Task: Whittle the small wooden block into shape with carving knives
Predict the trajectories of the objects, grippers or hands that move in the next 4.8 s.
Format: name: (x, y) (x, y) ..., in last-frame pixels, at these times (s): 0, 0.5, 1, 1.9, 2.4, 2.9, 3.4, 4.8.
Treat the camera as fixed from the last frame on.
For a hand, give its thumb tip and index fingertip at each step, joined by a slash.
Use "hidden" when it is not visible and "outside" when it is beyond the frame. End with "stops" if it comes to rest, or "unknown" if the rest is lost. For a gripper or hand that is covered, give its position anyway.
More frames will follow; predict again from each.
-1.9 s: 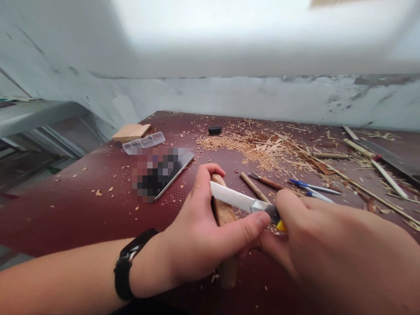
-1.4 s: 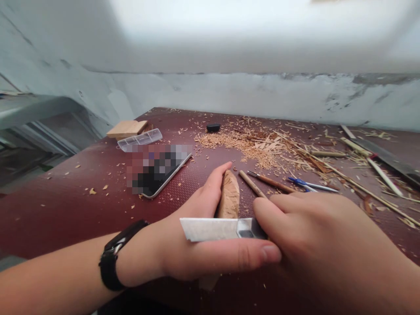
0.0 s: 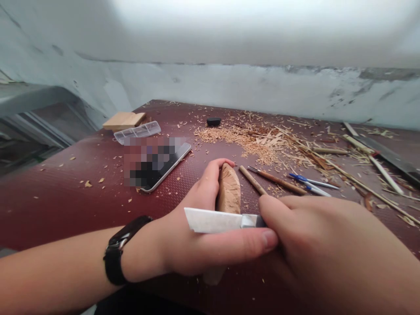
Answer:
small carved wooden block: (228, 203) (225, 202) (226, 191) (222, 197) (219, 195) (215, 187) (223, 187) (216, 188)
yellow-handled utility knife: (252, 222) (251, 223) (247, 220) (241, 212) (241, 211) (234, 209) (241, 204) (242, 184)
left hand: (282, 239)/(238, 172) (267, 247)/(235, 179) (261, 243)/(238, 161) (245, 226)/(220, 161) (259, 222)/(230, 164) (256, 202)/(213, 156) (265, 237)/(227, 153) (266, 202)/(232, 178)
right hand: (278, 239)/(277, 251) (289, 238)/(273, 247) unknown

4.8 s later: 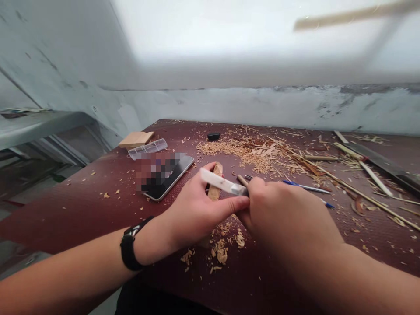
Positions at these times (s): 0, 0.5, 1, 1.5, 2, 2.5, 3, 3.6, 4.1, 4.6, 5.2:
small carved wooden block: (214, 193) (221, 187) (219, 185) (214, 193) (221, 193) (218, 185) (214, 219) (207, 216) (216, 195) (220, 195) (217, 206)
yellow-handled utility knife: (238, 190) (231, 200) (234, 196) (242, 187) (236, 205) (235, 197) (246, 189) (238, 183) (237, 203) (236, 204) (243, 198)
left hand: (254, 202)/(228, 185) (247, 209)/(239, 179) (249, 208)/(233, 182) (252, 201)/(228, 184) (250, 218)/(237, 180) (247, 203)/(226, 184) (243, 190)/(217, 182) (239, 193)/(222, 165) (250, 213)/(238, 175) (253, 213)/(242, 178) (255, 207)/(231, 179)
right hand: (256, 196)/(262, 207) (239, 206)/(246, 208) (245, 202)/(249, 208) (241, 198)/(258, 207) (248, 207)/(251, 211) (251, 200)/(253, 207) (247, 198)/(265, 208) (245, 193)/(254, 202) (236, 207)/(258, 210) (248, 203)/(253, 213) (248, 206)/(257, 213)

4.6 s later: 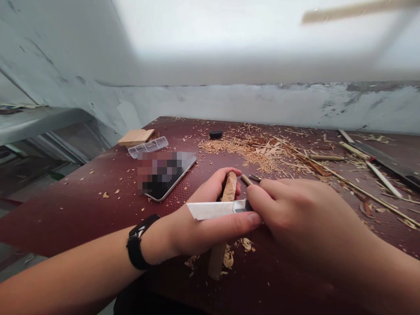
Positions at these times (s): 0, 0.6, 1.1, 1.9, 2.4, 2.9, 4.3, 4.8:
small carved wooden block: (227, 197) (224, 209) (230, 202) (230, 201) (229, 200) (228, 199) hidden (222, 201)
yellow-handled utility knife: (243, 207) (250, 199) (246, 214) (250, 222) (251, 218) (250, 219) (242, 215) (241, 217)
left hand: (266, 218)/(249, 179) (267, 211)/(238, 180) (269, 227)/(240, 173) (249, 222)/(234, 166) unknown
right hand: (256, 205)/(262, 215) (256, 208)/(267, 216) (273, 208)/(272, 228) (265, 214)/(271, 230) (268, 212)/(270, 228) (265, 215)/(268, 229) (259, 216)/(260, 225) (260, 221)/(260, 230)

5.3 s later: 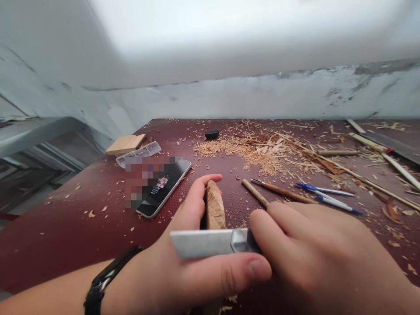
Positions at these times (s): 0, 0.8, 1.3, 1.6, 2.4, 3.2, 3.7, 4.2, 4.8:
small carved wooden block: (216, 219) (215, 225) (222, 263) (212, 248) (208, 252) (198, 228) (198, 248) (204, 232) (210, 215)
yellow-handled utility knife: (243, 241) (244, 240) (250, 223) (313, 139) (241, 212) (235, 212) (232, 212) (285, 148) (242, 204)
left hand: (258, 271)/(224, 181) (255, 263)/(223, 190) (250, 219)/(216, 193) (244, 216)/(216, 181) (247, 239)/(231, 210) (222, 204)/(220, 181) (236, 229)/(218, 200) unknown
right hand: (268, 241)/(265, 253) (277, 245)/(270, 260) (269, 223)/(279, 240) (294, 144)/(313, 158) (241, 218)/(261, 228) (280, 154)/(297, 179) (231, 221)/(256, 232) (278, 154)/(297, 173) (235, 215)/(264, 233)

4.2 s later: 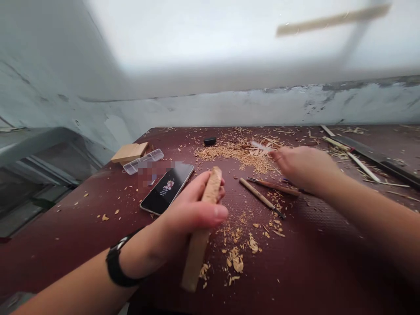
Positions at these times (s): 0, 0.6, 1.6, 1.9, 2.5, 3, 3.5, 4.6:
small carved wooden block: (214, 218) (218, 205) (223, 202) (223, 207) (218, 211) (221, 204) hidden (212, 199)
yellow-handled utility knife: (272, 151) (242, 193) (246, 181) (243, 196) (251, 173) (243, 188) (271, 157) (255, 174)
right hand: (266, 156)/(282, 171) (239, 198)/(259, 214) (243, 187)/(264, 206) (239, 202)/(256, 219) (251, 172)/(270, 184) (239, 196)/(264, 210) (262, 157)/(281, 175) (256, 177)/(276, 198)

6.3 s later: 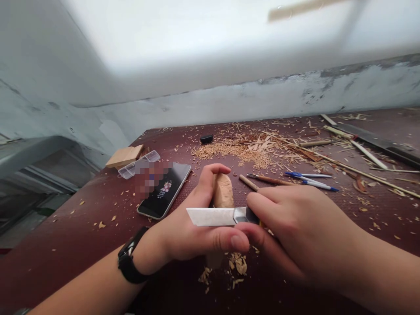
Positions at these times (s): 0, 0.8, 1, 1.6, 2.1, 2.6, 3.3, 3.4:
small carved wooden block: (222, 200) (221, 221) (222, 217) (225, 217) (226, 218) (223, 229) (228, 212) (225, 215)
yellow-handled utility knife: (243, 215) (244, 239) (248, 235) (248, 236) (252, 237) (250, 233) (246, 227) (243, 232)
left hand: (245, 240)/(228, 171) (249, 266)/(237, 192) (249, 261)/(230, 190) (246, 276)/(233, 185) (252, 260)/(238, 192) (253, 269)/(230, 184) (254, 266)/(236, 173) (258, 271)/(237, 176)
right hand: (240, 224)/(264, 231) (254, 233)/(269, 254) (259, 233)/(272, 254) (241, 243)/(271, 251) (254, 244)/(283, 252) unknown

